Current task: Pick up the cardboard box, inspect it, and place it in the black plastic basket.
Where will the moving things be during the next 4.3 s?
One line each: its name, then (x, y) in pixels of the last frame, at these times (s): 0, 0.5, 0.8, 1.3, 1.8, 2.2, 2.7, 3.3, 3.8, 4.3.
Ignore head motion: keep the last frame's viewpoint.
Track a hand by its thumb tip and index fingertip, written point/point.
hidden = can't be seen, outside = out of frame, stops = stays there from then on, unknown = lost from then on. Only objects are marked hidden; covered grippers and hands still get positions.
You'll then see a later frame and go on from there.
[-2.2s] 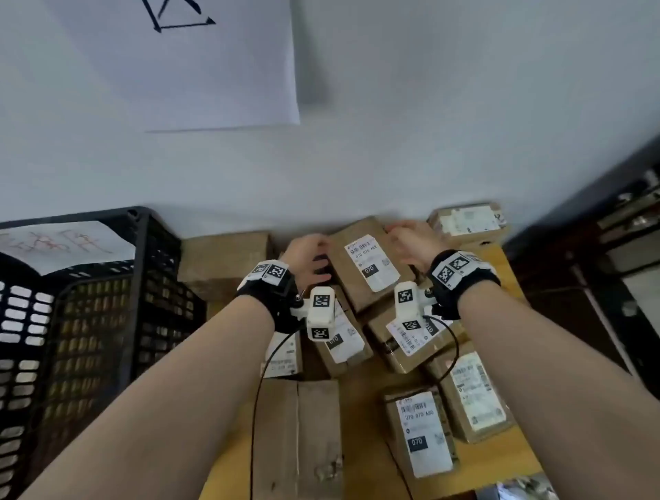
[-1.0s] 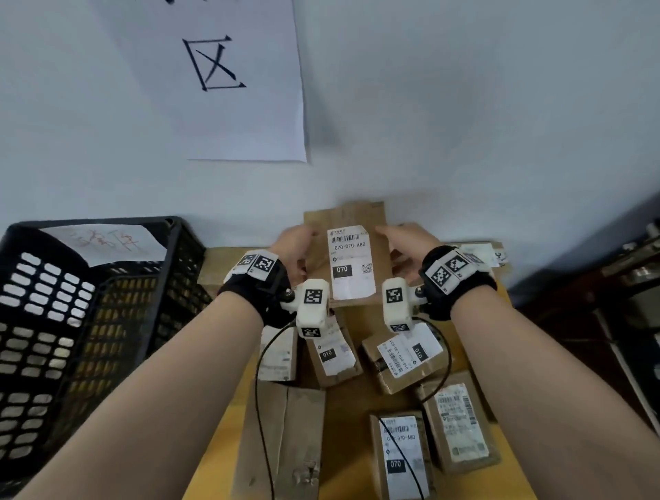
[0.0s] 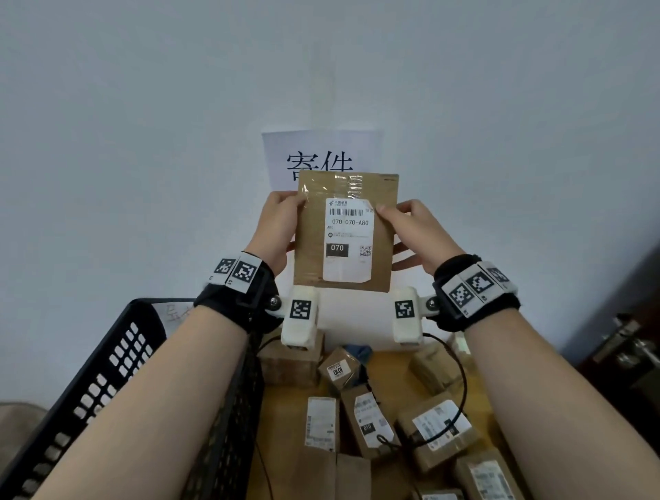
cardboard box with white shipping label and stained side: (345, 231) (364, 214) (362, 212) (357, 219) (370, 218) (361, 216) (360, 222) (372, 216) (367, 217) (359, 230)
left hand: (303, 198)/(306, 197) (330, 180)/(312, 203) (332, 192)/(316, 195) (332, 201)/(319, 202) (327, 192)/(315, 194) (340, 195)/(312, 191) (334, 195)/(315, 190) (322, 184)/(322, 195) (346, 187)/(325, 193) (354, 202)/(321, 194)
right hand: (378, 203)/(388, 214) (407, 183)/(421, 195) (399, 193)/(417, 199) (402, 198)/(395, 200) (406, 184)/(396, 200) (416, 186)/(412, 201) (417, 201)/(407, 200) (428, 183)/(405, 202) (419, 194)/(410, 222) (410, 210)/(404, 213)

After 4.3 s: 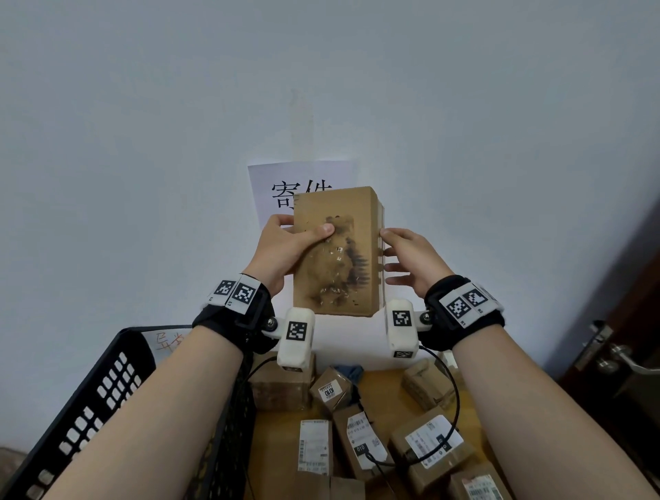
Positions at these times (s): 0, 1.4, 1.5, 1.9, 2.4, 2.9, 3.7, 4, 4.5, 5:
cardboard box with white shipping label and stained side: (338, 250) (347, 242) (350, 249) (354, 248) (347, 240) (343, 249) (347, 226) (352, 239) (351, 232) (343, 246)
left hand: (331, 225)/(302, 219) (303, 234)/(314, 207) (303, 221)/(316, 210) (314, 231)/(316, 228) (309, 237)/(316, 218) (302, 210)/(315, 218) (310, 240)/(315, 218) (306, 251)/(319, 219) (320, 221)/(317, 235) (346, 254)/(311, 229)
right hand: (384, 230)/(379, 234) (388, 237)/(374, 212) (391, 229)/(378, 217) (393, 231)/(391, 218) (384, 238)/(380, 213) (392, 223)/(385, 211) (383, 237)/(383, 221) (389, 232)/(384, 208) (388, 233)/(390, 229) (358, 243)/(385, 247)

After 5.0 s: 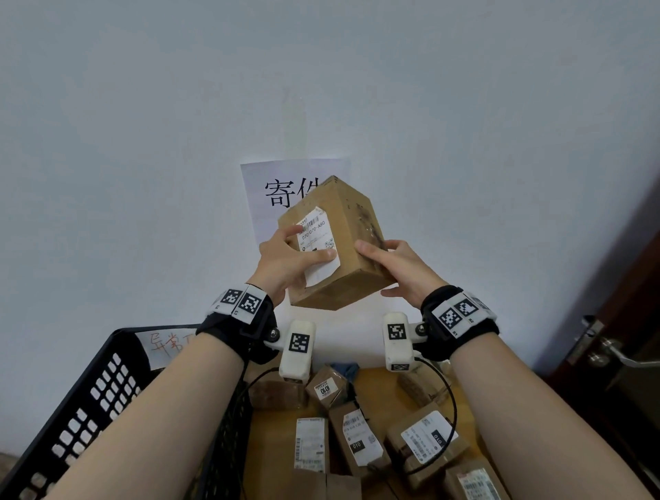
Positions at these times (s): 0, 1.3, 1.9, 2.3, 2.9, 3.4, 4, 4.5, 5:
cardboard box with white shipping label and stained side: (336, 243) (340, 264) (339, 262) (350, 250) (340, 253) (341, 251) (348, 252) (357, 246) (356, 257)
left hand: (339, 252)/(305, 227) (330, 253)/(323, 266) (330, 246)/(323, 261) (320, 246)/(316, 240) (318, 255)/(312, 266) (318, 249)/(316, 266) (321, 250)/(322, 265) (322, 247)/(316, 248) (330, 251)/(319, 246)
right hand: (351, 240)/(379, 245) (332, 248)/(324, 242) (334, 260)/(351, 233) (371, 243)/(368, 228) (371, 243)/(356, 226) (363, 223)/(354, 215) (351, 231)/(361, 217) (393, 227)/(382, 238) (367, 225)/(363, 212)

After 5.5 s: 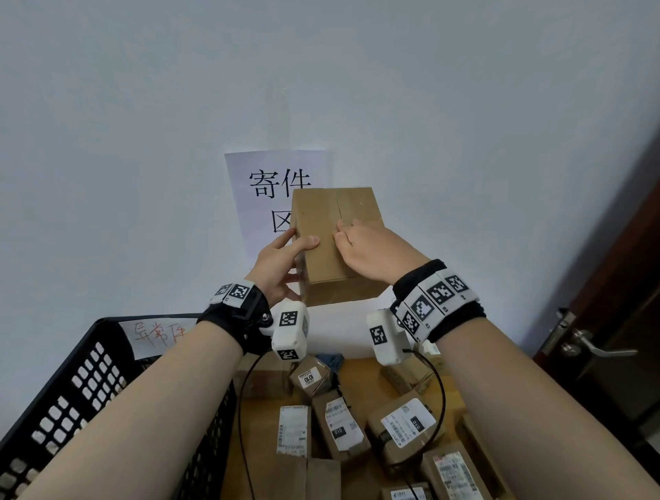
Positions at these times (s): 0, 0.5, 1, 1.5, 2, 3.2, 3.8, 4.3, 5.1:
cardboard box with white shipping label and stained side: (337, 246) (337, 256) (342, 233) (344, 256) (325, 290) (311, 339) (310, 331) (317, 331) (316, 343)
left hand: (318, 244)/(299, 233) (323, 253)/(297, 242) (310, 227)/(319, 230) (316, 238)/(314, 249) (303, 273)/(314, 292) (310, 331)/(299, 339) (297, 329)/(290, 336) (309, 327)/(283, 324) (317, 338)/(285, 338)
right hand: (343, 230)/(342, 232) (340, 248)/(347, 272) (348, 233)/(359, 209) (356, 244)/(371, 235) (333, 277)/(350, 272) (315, 320)/(315, 340) (320, 318)/(328, 319) (312, 327)/(337, 313) (313, 339)/(343, 321)

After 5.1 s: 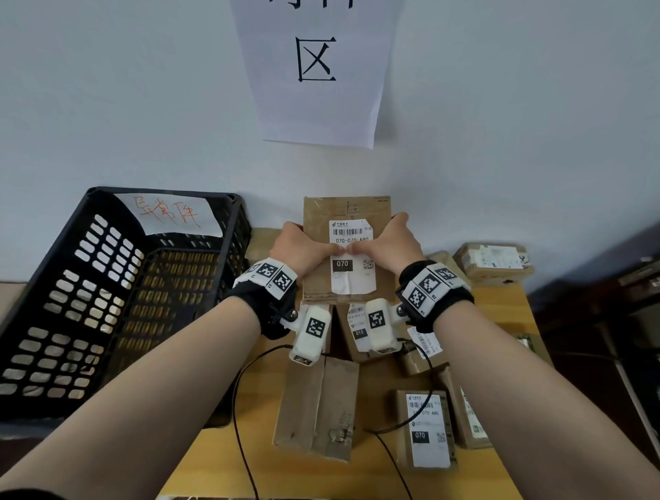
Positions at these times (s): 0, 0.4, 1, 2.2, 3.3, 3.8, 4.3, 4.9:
cardboard box with white shipping label and stained side: (348, 250) (357, 247) (347, 237) (345, 250) (350, 224) (350, 229) (347, 236) (328, 211)
left hand: (350, 247)/(309, 238) (313, 195)/(317, 228) (339, 220)/(300, 212) (309, 219)/(314, 223) (336, 189)/(309, 212) (339, 211)/(311, 212) (325, 204)/(309, 222) (287, 208)/(286, 204)
right hand: (345, 246)/(386, 225) (357, 240)/(391, 203) (349, 216)/(375, 209) (375, 205)/(381, 214) (363, 202)/(395, 208) (358, 217)/(389, 207) (363, 213)/(388, 218) (364, 217)/(359, 215)

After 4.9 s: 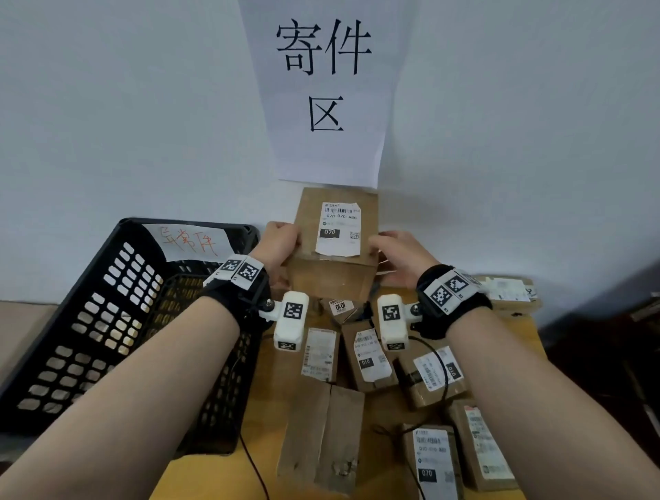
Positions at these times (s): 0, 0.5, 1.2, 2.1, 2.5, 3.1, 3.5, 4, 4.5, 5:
cardboard box with white shipping label and stained side: (334, 243) (249, 232) (117, 258) (350, 241) (408, 272) (422, 288) (425, 291) (405, 301) (414, 298) (421, 297)
left hand: (297, 240)/(297, 236) (203, 230)/(210, 216) (81, 256)/(92, 254) (309, 225)/(312, 230) (374, 263)/(379, 271) (393, 281)/(397, 284) (396, 292)/(404, 295) (389, 293)/(385, 302) (402, 286)/(401, 304) (405, 278)/(398, 278)
right hand: (367, 249)/(364, 247) (277, 224)/(293, 219) (152, 258)/(168, 255) (387, 257)/(389, 250) (439, 282)/(440, 273) (445, 301)/(441, 295) (444, 299)/(455, 289) (418, 312)/(425, 302) (429, 308)/(433, 303) (458, 319)/(460, 310)

